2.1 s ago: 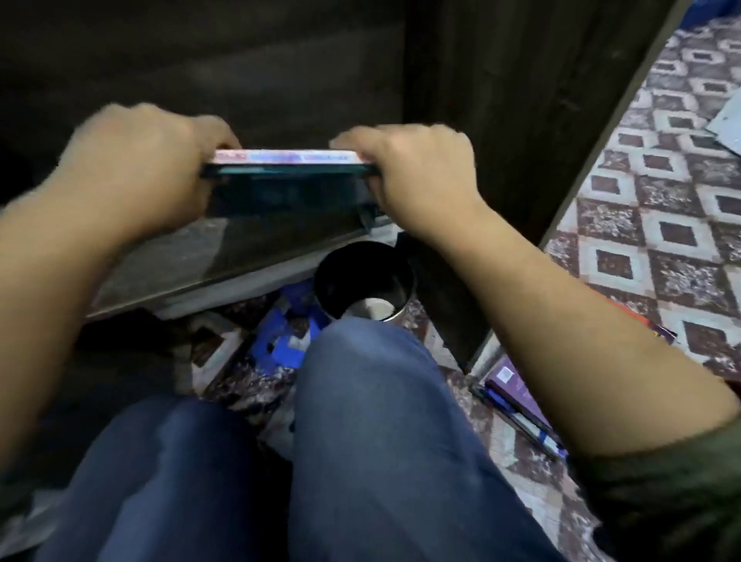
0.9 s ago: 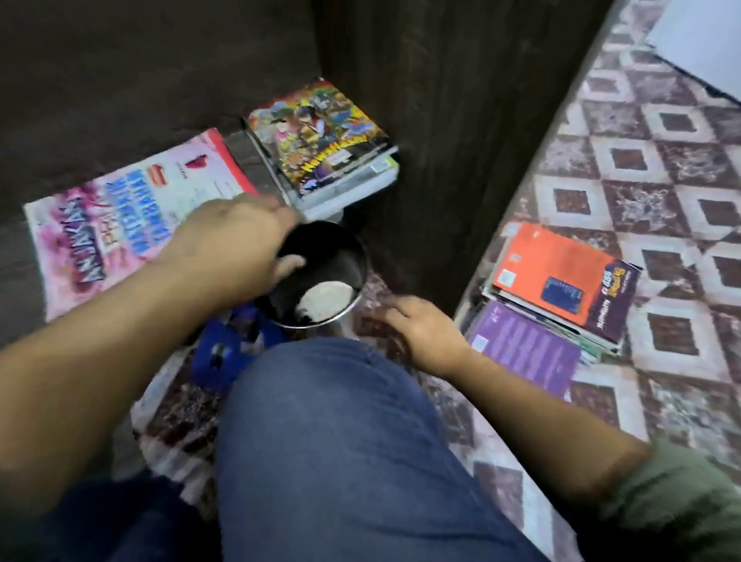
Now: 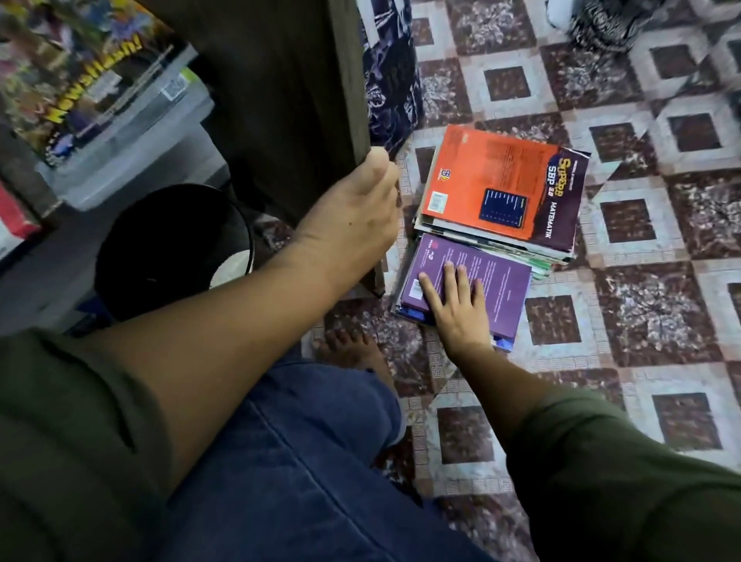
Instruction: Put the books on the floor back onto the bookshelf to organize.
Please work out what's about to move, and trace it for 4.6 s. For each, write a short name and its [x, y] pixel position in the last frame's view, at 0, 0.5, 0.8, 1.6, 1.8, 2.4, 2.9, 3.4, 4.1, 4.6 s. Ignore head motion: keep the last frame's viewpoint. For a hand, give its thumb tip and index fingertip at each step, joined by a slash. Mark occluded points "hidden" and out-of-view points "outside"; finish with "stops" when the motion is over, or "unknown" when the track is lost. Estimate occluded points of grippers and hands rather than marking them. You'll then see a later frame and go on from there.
thick purple novel with blue-white book: [465, 290] [465, 290] [469, 285] [466, 264] [462, 273] [431, 315] [293, 280] outside [109, 28] [113, 59]
right hand: [446, 322]/[429, 268] [446, 322]/[433, 270] [442, 316]/[429, 271] [454, 287]/[473, 229] [471, 294]/[476, 238] [450, 346]/[454, 285] [334, 391]/[321, 252] unknown

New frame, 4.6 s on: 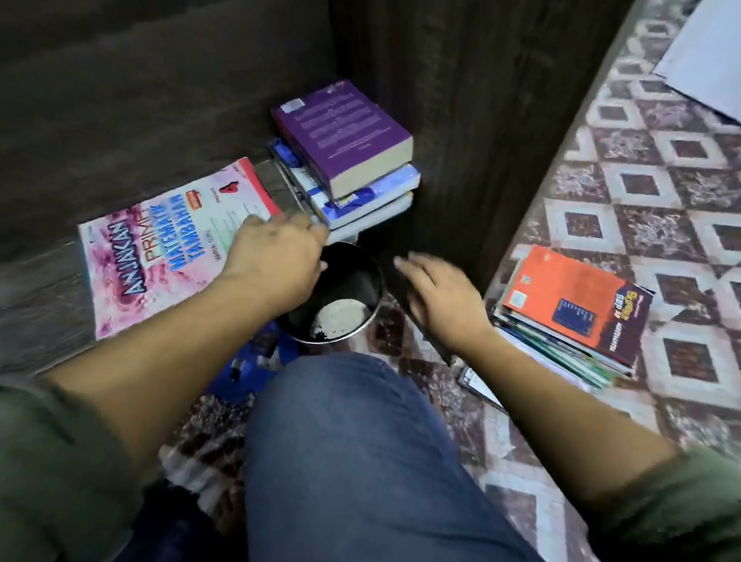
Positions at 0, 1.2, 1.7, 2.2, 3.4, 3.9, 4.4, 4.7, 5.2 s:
orange Superb SBP mathematics book: [575, 307] [575, 307] [575, 307] [575, 307] [568, 271] [536, 329] [547, 355] [495, 347] [86, 60]
blue Fokus book: hidden hidden hidden hidden [567, 283] [542, 401] [568, 412] [512, 394] hidden
left hand: [324, 261]/[318, 229] [507, 299]/[497, 289] [437, 404]/[425, 399] [497, 300]/[483, 300] [498, 302]/[492, 312] [492, 308]/[485, 312] [488, 371]/[521, 326] [467, 365]/[468, 329] outside
right hand: [411, 294]/[404, 264] [513, 387]/[507, 354] [521, 410]/[520, 380] [526, 347]/[535, 320] [579, 304]/[583, 284] [544, 379]/[558, 346] [542, 390]/[549, 356] [505, 387]/[517, 342] [209, 62]/[176, 25]

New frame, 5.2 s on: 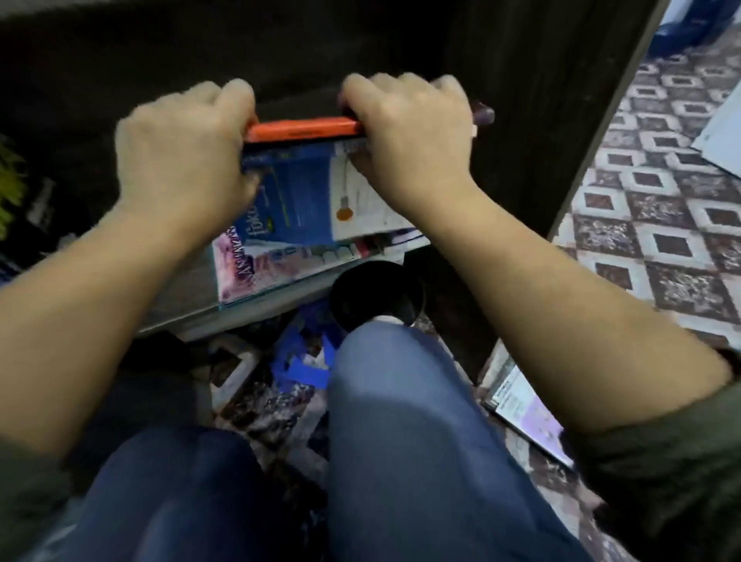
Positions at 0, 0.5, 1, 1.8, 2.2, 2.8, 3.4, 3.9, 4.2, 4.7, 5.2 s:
orange Superb SBP mathematics book: [313, 129] [278, 236] [282, 229] [203, 232] [101, 199] [65, 230] [75, 288] stops
white Science book: hidden hidden hidden [301, 215] [301, 215] [270, 230] [44, 183] [46, 233] stops
dark Hot Tips history book: hidden hidden hidden [343, 247] [343, 247] [343, 247] [343, 247] [343, 247] [343, 247] [252, 229] [213, 230]
blue Fokus book: [324, 191] [274, 274] [275, 273] [211, 273] [211, 273] [211, 273] [211, 273] [211, 273] [211, 273] [211, 273] [212, 282]
left hand: [249, 158]/[233, 118] [247, 297]/[242, 275] [266, 281]/[259, 252] [203, 260]/[198, 242] [85, 231]/[28, 172] [4, 244]/outside outside outside outside outside outside
right hand: [367, 132]/[357, 115] [309, 248]/[293, 241] [301, 273]/[293, 235] [259, 240]/[244, 201] [274, 290]/[261, 253] [269, 265]/[259, 262] [89, 200]/[79, 187] [207, 298]/[194, 270] [256, 293]/[248, 250] [241, 247]/[230, 240] [243, 302]/[236, 269]

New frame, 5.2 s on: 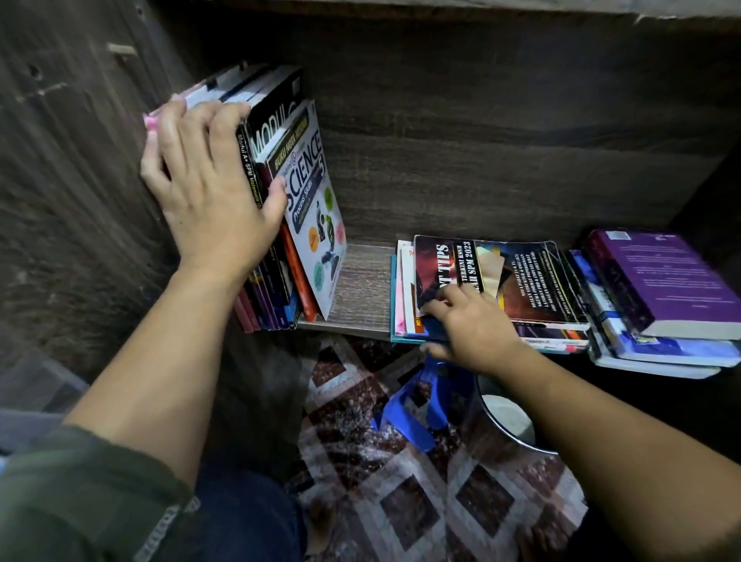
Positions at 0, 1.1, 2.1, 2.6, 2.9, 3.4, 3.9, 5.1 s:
pink Anjakan workbook with teal book: [401, 307] [401, 307] [401, 307] [401, 307] [422, 286] [340, 175] [323, 237] [295, 183]
dark Hot Tips history book: [498, 282] [498, 282] [460, 284] [478, 281] [483, 278] [353, 170] [350, 237] [331, 228]
blue Fokus book: [435, 327] [336, 186] [321, 223] [321, 223] [321, 223] [321, 223] [321, 223] hidden
left hand: [276, 174]/[231, 108] [250, 160]/[236, 101] [303, 195]/[235, 110] [301, 182]/[235, 107] [257, 169]/[238, 106] [239, 173]/[243, 100] [239, 178]/[239, 103] [303, 189]/[280, 171]
right hand: [424, 344]/[427, 305] [365, 147]/[369, 156] [482, 330]/[456, 305] [427, 346]/[430, 281] [432, 297]/[444, 270] [334, 193]/[352, 171] [329, 329]/[363, 266] [345, 190]/[294, 149]

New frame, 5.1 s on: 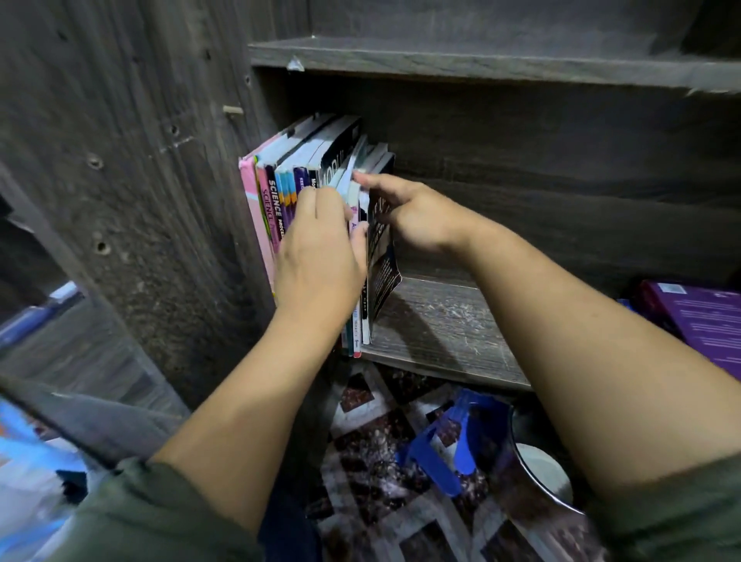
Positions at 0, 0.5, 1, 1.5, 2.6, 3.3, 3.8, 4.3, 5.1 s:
pink Anjakan workbook with teal book: [355, 220] [357, 184] [352, 176] [350, 230] [318, 379] [363, 287] [363, 254] [337, 278] [337, 278]
orange Superb SBP mathematics book: hidden hidden hidden hidden [368, 297] [415, 257] [407, 266] [363, 319] [363, 319]
dark Hot Tips history book: [381, 261] [380, 231] [377, 207] [385, 272] [400, 296] [445, 295] [426, 260] [385, 225] [390, 319]
blue Fokus book: hidden hidden hidden hidden [384, 295] [442, 289] [420, 257] [376, 319] [376, 319]
left hand: [361, 226]/[343, 210] [359, 253]/[331, 206] [354, 230]/[336, 191] [340, 257]/[315, 223] [280, 318]/[283, 209] [358, 217]/[354, 138] [339, 237]/[333, 198] [311, 227]/[289, 166] [298, 225]/[297, 151]
right hand: [395, 227]/[353, 188] [402, 227]/[368, 177] [376, 230]/[362, 179] [388, 225]/[361, 183] [356, 222]/[361, 185] [410, 221]/[412, 184] [389, 316]/[412, 240] [343, 321]/[384, 258] [325, 294]/[379, 208]

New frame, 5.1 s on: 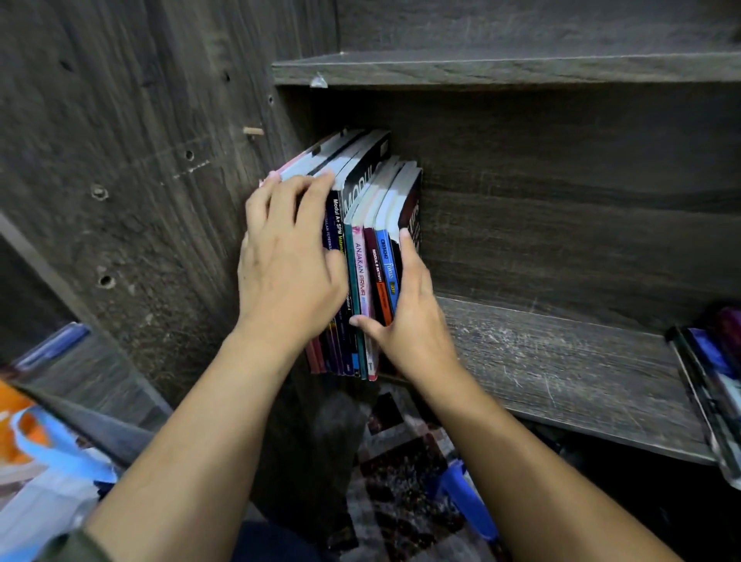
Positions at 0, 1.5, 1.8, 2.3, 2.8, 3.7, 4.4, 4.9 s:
pink Anjakan workbook with teal book: [361, 278] [361, 278] [361, 278] [361, 278] [361, 278] [448, 336] [412, 310] [412, 310]
orange Superb SBP mathematics book: [379, 282] [379, 282] [379, 282] [379, 282] [379, 282] [455, 334] [426, 339] [426, 339]
dark Hot Tips history book: [409, 220] [409, 220] [409, 220] [409, 220] [409, 220] [470, 336] [446, 355] [446, 355]
blue Fokus book: [389, 267] [389, 267] [389, 267] [389, 267] [389, 267] [467, 322] [437, 347] [437, 347]
black Modul SPM book bundle: [342, 214] [320, 220] [314, 266] [313, 358] [270, 418] [328, 271] [347, 274] [318, 215]
left hand: [319, 249]/[319, 171] [308, 284]/[313, 171] [313, 339]/[304, 221] [282, 346]/[290, 216] [235, 390]/[254, 252] [294, 209]/[335, 102] [332, 205]/[316, 173] [391, 271]/[301, 210]
right hand: [349, 319]/[407, 228] [376, 265]/[350, 206] [364, 261]/[350, 209] [358, 257]/[352, 187] [336, 242]/[328, 178] [431, 236]/[443, 183] [404, 257]/[404, 169] [392, 378]/[423, 292]

